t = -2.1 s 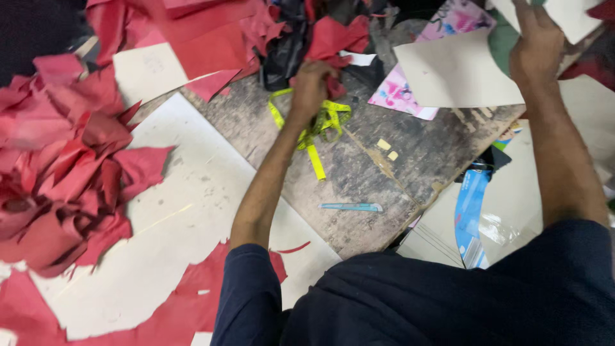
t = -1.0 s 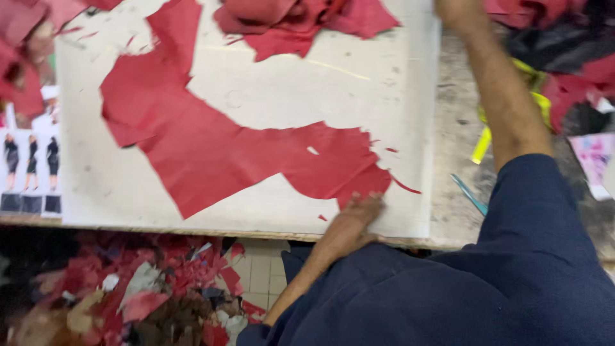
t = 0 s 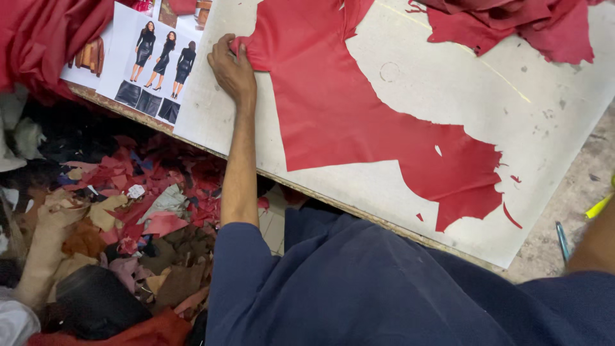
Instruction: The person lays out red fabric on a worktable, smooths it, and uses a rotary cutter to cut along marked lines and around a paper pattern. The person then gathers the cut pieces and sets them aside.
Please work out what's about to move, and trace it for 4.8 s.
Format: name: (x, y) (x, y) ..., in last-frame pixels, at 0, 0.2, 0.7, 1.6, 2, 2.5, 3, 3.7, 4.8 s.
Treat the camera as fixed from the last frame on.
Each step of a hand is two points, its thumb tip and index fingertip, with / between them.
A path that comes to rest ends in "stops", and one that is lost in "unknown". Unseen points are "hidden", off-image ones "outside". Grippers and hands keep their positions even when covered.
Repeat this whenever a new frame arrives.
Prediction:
large irregular red leather piece: (356, 120) (343, 112) (391, 135) (385, 117) (384, 124) stops
long cream card pattern: hidden (405, 129) (360, 129) (353, 135) (323, 91) (317, 78) (317, 87) stops
left hand: (245, 47)/(234, 36) (239, 58)/(229, 38) (347, 168)/(343, 144) (280, 52)/(282, 24) (284, 76)/(285, 54) (282, 44)/(279, 7) (286, 61)/(286, 15) (259, 33)/outside (292, 97)/(295, 59)
right hand: (582, 49)/(589, 30) (440, 132)/(423, 127) (347, 197)/(376, 175) (400, 177)/(410, 163) (357, 141)/(368, 130) (348, 151)/(360, 134) (339, 165)/(355, 149) (341, 168)/(354, 156) (339, 160)/(349, 148)

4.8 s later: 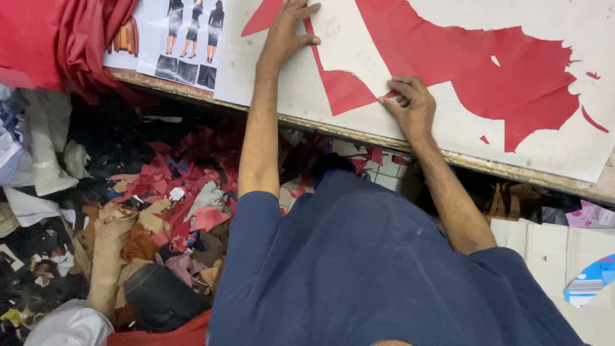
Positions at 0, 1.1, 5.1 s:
left hand: (321, 44)/outside (325, 22)/outside outside
right hand: (381, 100)/(390, 84) (379, 96)/(383, 83) (365, 93)/(364, 79)

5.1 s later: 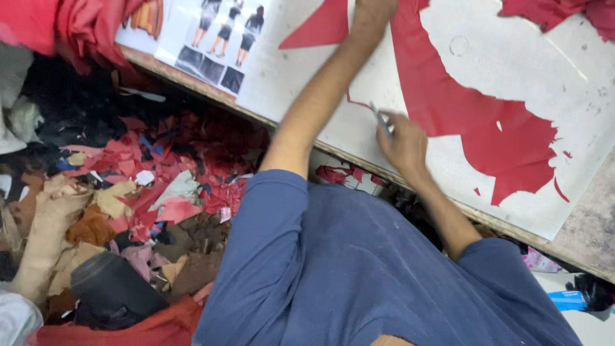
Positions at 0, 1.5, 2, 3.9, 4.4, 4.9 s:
blue utility knife: (381, 122) (359, 140) (347, 63) hidden (414, 133) (417, 146)
left hand: (374, 29)/outside (384, 56)/(383, 26) (378, 44)/(383, 1) (383, 74)/(380, 16) unknown
right hand: (380, 131)/(382, 118) (357, 145)/(360, 129) (333, 82)/(330, 65) unknown

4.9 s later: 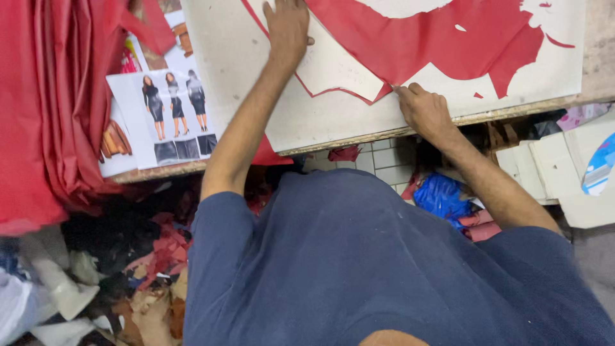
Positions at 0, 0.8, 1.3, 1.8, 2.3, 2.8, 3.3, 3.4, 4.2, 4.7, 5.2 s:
large irregular red leather piece: (408, 43) (408, 43) (402, 37) (444, 28) (489, 19) (489, 19) (489, 19) (489, 19) outside outside outside
long cream card pattern: (327, 58) (327, 58) (327, 58) (327, 58) (327, 58) (327, 58) (309, 47) (313, 38) outside outside outside
blue utility knife: (396, 88) (370, 123) (416, 37) (379, 41) (342, 45) (364, 75) (384, 88) (356, 88) outside (506, 35) outside
pattern-shaped red leather panel: hidden hidden (280, 14) (280, 14) (280, 14) (280, 14) (302, 66) (307, 55) outside outside outside
left hand: (311, 36)/(297, 2) (351, 101)/(379, 87) (333, 90)/(339, 80) (319, 67)/(325, 50) (334, 79)/(309, 23) (337, 88)/(302, 20) (287, 32)/outside (280, 28)/outside outside outside (335, 66)/(339, 19)
right hand: (403, 100)/(397, 87) (366, 126)/(375, 114) (397, 59)/(416, 34) unknown

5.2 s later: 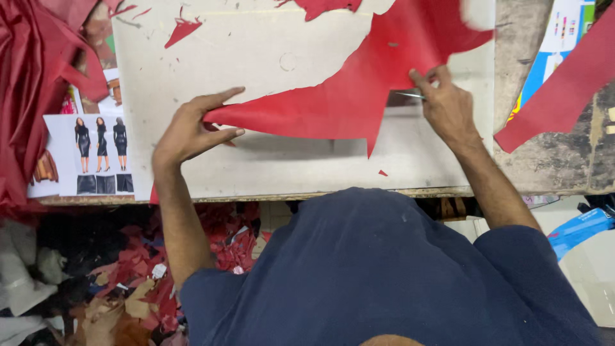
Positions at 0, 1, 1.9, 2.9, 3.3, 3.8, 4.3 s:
large irregular red leather piece: (356, 96) (317, 116) (44, 111) (31, 112) stops
blue utility knife: (415, 94) (483, 93) stops
triangular red leather offcut: (154, 195) (159, 167) hidden hidden hidden hidden hidden
small ragged red leather scrap: hidden hidden hidden (207, 84) (196, 74) (187, 73) (93, 78)
left hand: (235, 136)/(239, 98) (183, 166)/(154, 155) (60, 122)/(53, 112) (194, 89)/(182, 74) (131, 77)/(135, 59) (175, 106)/(165, 106) (89, 90)/(73, 73)
right hand: (431, 91)/(418, 71) (369, 97)/(364, 91) (165, 143)/(139, 113) (261, 102)/(260, 86) (272, 57)/(279, 20) (235, 96)/(225, 73) (137, 113)/(94, 94)

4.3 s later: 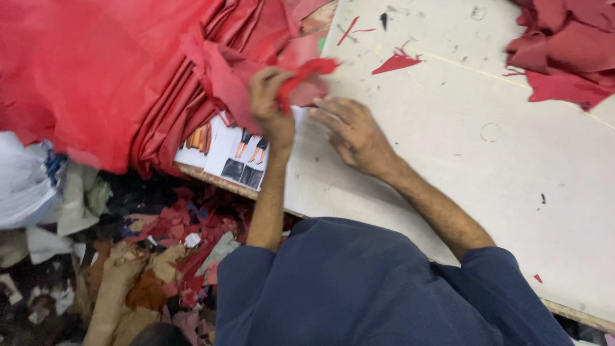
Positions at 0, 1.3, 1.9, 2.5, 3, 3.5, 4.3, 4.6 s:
small ragged red leather scrap: (303, 85) (242, 79) stops
long wrinkled red leather piece: hidden (359, 65) (323, 74) (330, 124) (237, 271) (556, 141) (463, 201) (462, 204)
pinkish-red leather scrap: hidden (475, 53) (463, 125) hidden hidden hidden hidden hidden
left hand: (292, 93)/(292, 76) (299, 107)/(291, 98) (251, 143)/(245, 134) (286, 223)/(264, 238) (161, 324)/(144, 314) (425, 103)/(426, 73) (350, 180)/(342, 172) (371, 161)/(355, 157)
right hand: (334, 134)/(317, 109) (405, 143)/(395, 127) (468, 171)/(463, 149) unknown

